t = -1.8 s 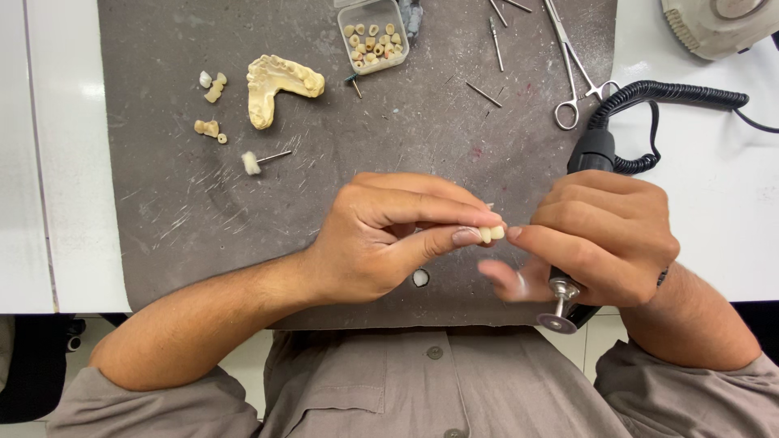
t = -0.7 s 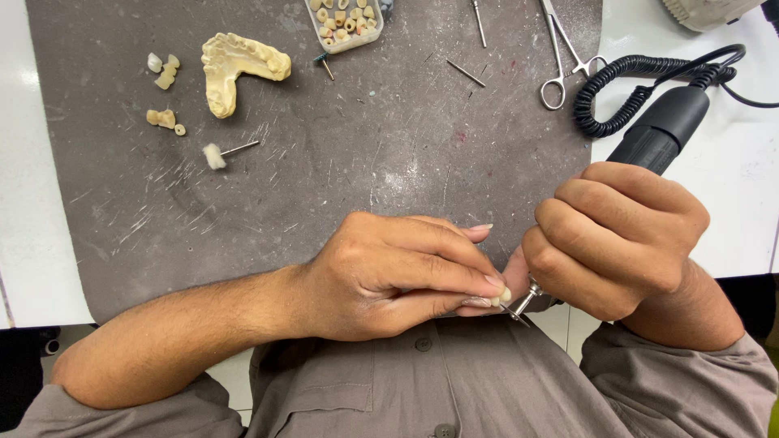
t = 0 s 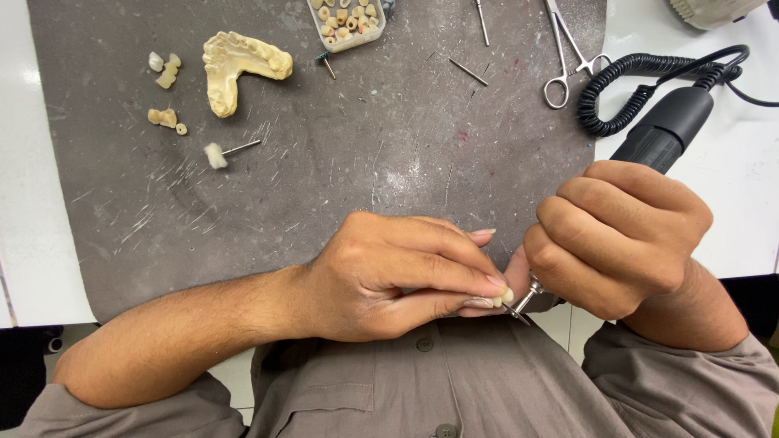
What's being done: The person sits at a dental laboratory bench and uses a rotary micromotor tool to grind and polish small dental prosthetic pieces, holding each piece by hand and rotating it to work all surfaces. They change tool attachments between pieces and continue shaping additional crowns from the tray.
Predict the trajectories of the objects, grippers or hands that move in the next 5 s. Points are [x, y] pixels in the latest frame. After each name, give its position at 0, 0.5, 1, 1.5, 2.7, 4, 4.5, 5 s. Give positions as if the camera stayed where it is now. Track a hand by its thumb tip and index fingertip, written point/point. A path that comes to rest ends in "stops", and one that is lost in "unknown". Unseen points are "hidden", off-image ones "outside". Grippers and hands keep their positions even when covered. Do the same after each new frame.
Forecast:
small ivory dental bridge: [504, 297] [494, 283] [449, 176] [473, 223] [433, 149] [481, 232] [489, 242] [506, 286]
black micromotor handpiece: [624, 179] [627, 192] [581, 104] [562, 211] [535, 197] outside [715, 246] [703, 241]
cutting disc on mandrel: [516, 314] [572, 345] [552, 85] [582, 280] [548, 222] [646, 245] [543, 246] [526, 312]
left hand: [473, 298]/[488, 291] [458, 292]/[474, 277] [434, 192]/[441, 173] [458, 242]/[458, 214] [427, 168]/[435, 150] [460, 240]/[478, 223] [464, 252]/[473, 230] [469, 284]/[492, 276]
right hand: [496, 239]/[548, 231] [500, 283]/[582, 248] [513, 100]/[539, 83] [482, 215]/[491, 197] [483, 187]/[486, 172] [711, 302]/outside [594, 277]/[616, 229] [573, 311]/[602, 287]

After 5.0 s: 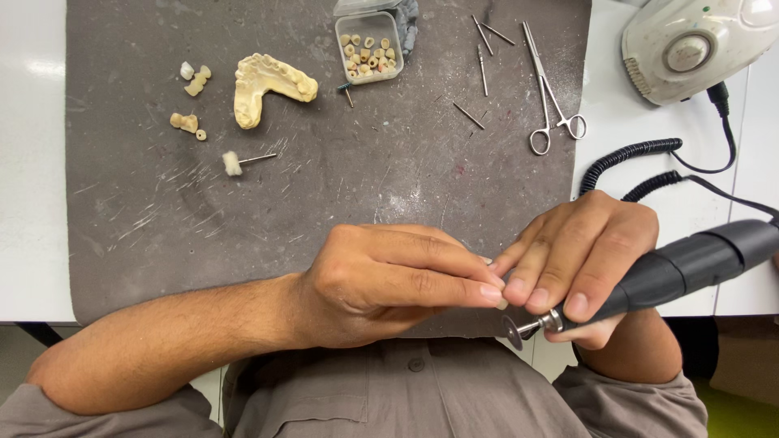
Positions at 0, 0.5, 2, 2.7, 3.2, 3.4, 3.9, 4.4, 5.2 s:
small ivory dental bridge: [502, 304] [505, 332] [514, 359] [513, 357] [514, 356] [514, 356] [448, 147] [456, 154] [465, 179]
black micromotor handpiece: [663, 275] [676, 304] [679, 304] [676, 303] [677, 301] [675, 299] [690, 172] [544, 201] [596, 214]
cutting disc on mandrel: [514, 332] [519, 366] [520, 384] [518, 379] [519, 378] [525, 380] [572, 135] [511, 71] [551, 67]
left hand: [466, 303]/[492, 293] [467, 337]/[491, 323] [474, 367]/[501, 357] [471, 363]/[497, 353] [474, 365]/[499, 353] [473, 361]/[499, 351] [432, 157]/[445, 139] [446, 161]/[456, 143] [444, 186]/[457, 174]
right hand: [554, 334]/[582, 311] [597, 357]/[593, 347] [601, 357]/[598, 356] [596, 358]/[597, 352] [599, 356]/[595, 349] [603, 359]/[600, 349] [633, 156]/[631, 124] [462, 149]/[499, 129] [505, 156]/[554, 128]

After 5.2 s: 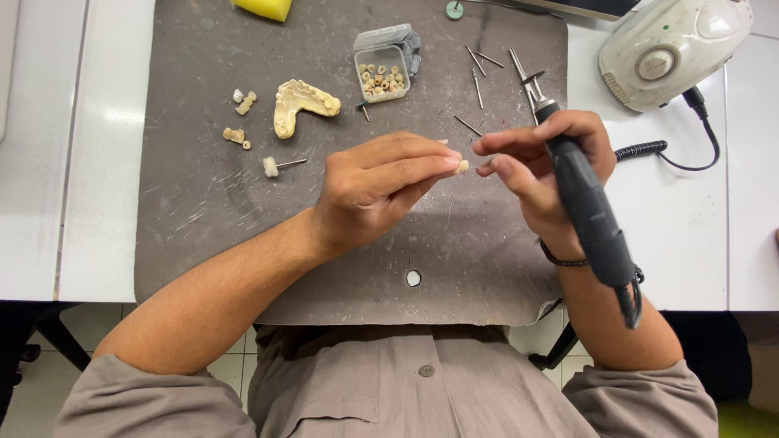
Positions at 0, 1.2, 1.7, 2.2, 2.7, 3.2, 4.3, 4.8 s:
small ivory dental bridge: [463, 165] hidden hidden hidden hidden [418, 171] stops
black micromotor handpiece: [587, 201] [625, 143] [477, 198] [617, 28] [588, 52] [562, 83] [524, 98] [519, 104]
cutting disc on mandrel: [533, 78] [487, 191] [524, 292] [564, 153] outside hidden outside outside
left hand: [446, 176]/[456, 162] [410, 177]/[415, 171] [465, 166]/[485, 137] [625, 106]/[622, 45] [679, 56]/[635, 96] [650, 74]/[594, 105] [612, 33]/[580, 102] [635, 31]/[618, 84]
right hand: [502, 156]/[541, 128] [546, 143]/[531, 163] [517, 160]/[470, 225] [562, 99]/[604, 59] [526, 91]/[550, 87] [549, 116]/[526, 116] [551, 66]/[501, 58] [549, 62]/[487, 117]

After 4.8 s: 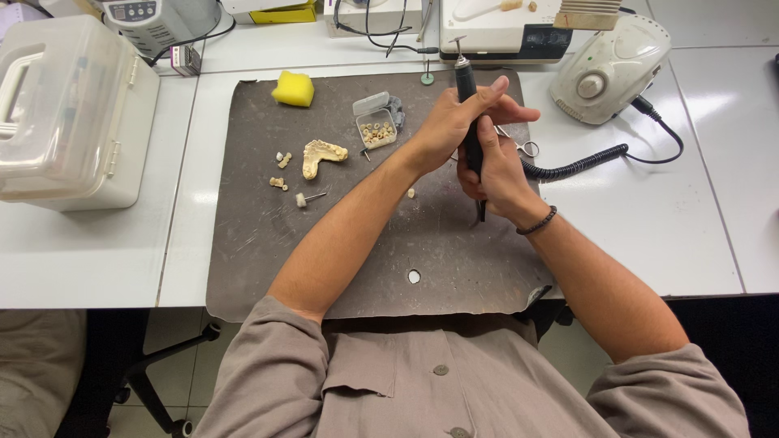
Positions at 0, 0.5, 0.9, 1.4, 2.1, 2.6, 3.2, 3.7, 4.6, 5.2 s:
black micromotor handpiece: [471, 129] [471, 133] [443, 173] [433, 176] [431, 161] [434, 161] [438, 176] stops
cutting disc on mandrel: [458, 40] [441, 52] [381, 137] [367, 154] [396, 97] [404, 89] [427, 100] [432, 103] [423, 91] [418, 86]
left hand: [523, 65]/[542, 103] [464, 78]/[477, 36] [382, 147]/[378, 139] [375, 158]/[373, 156] [449, 133]/[457, 161] [450, 127]/[457, 168] [463, 142]/[453, 172] [463, 150]/[455, 182] [459, 143]/[454, 176] [462, 145]/[459, 175]
right hand: [485, 97]/[456, 145] [475, 113]/[463, 156] [443, 169]/[454, 194] [434, 177]/[447, 202] [442, 164]/[434, 189] [441, 167]/[434, 175] [435, 125]/[427, 119] [436, 109]/[430, 111] [423, 96]/[419, 98] [419, 89]/[415, 93]

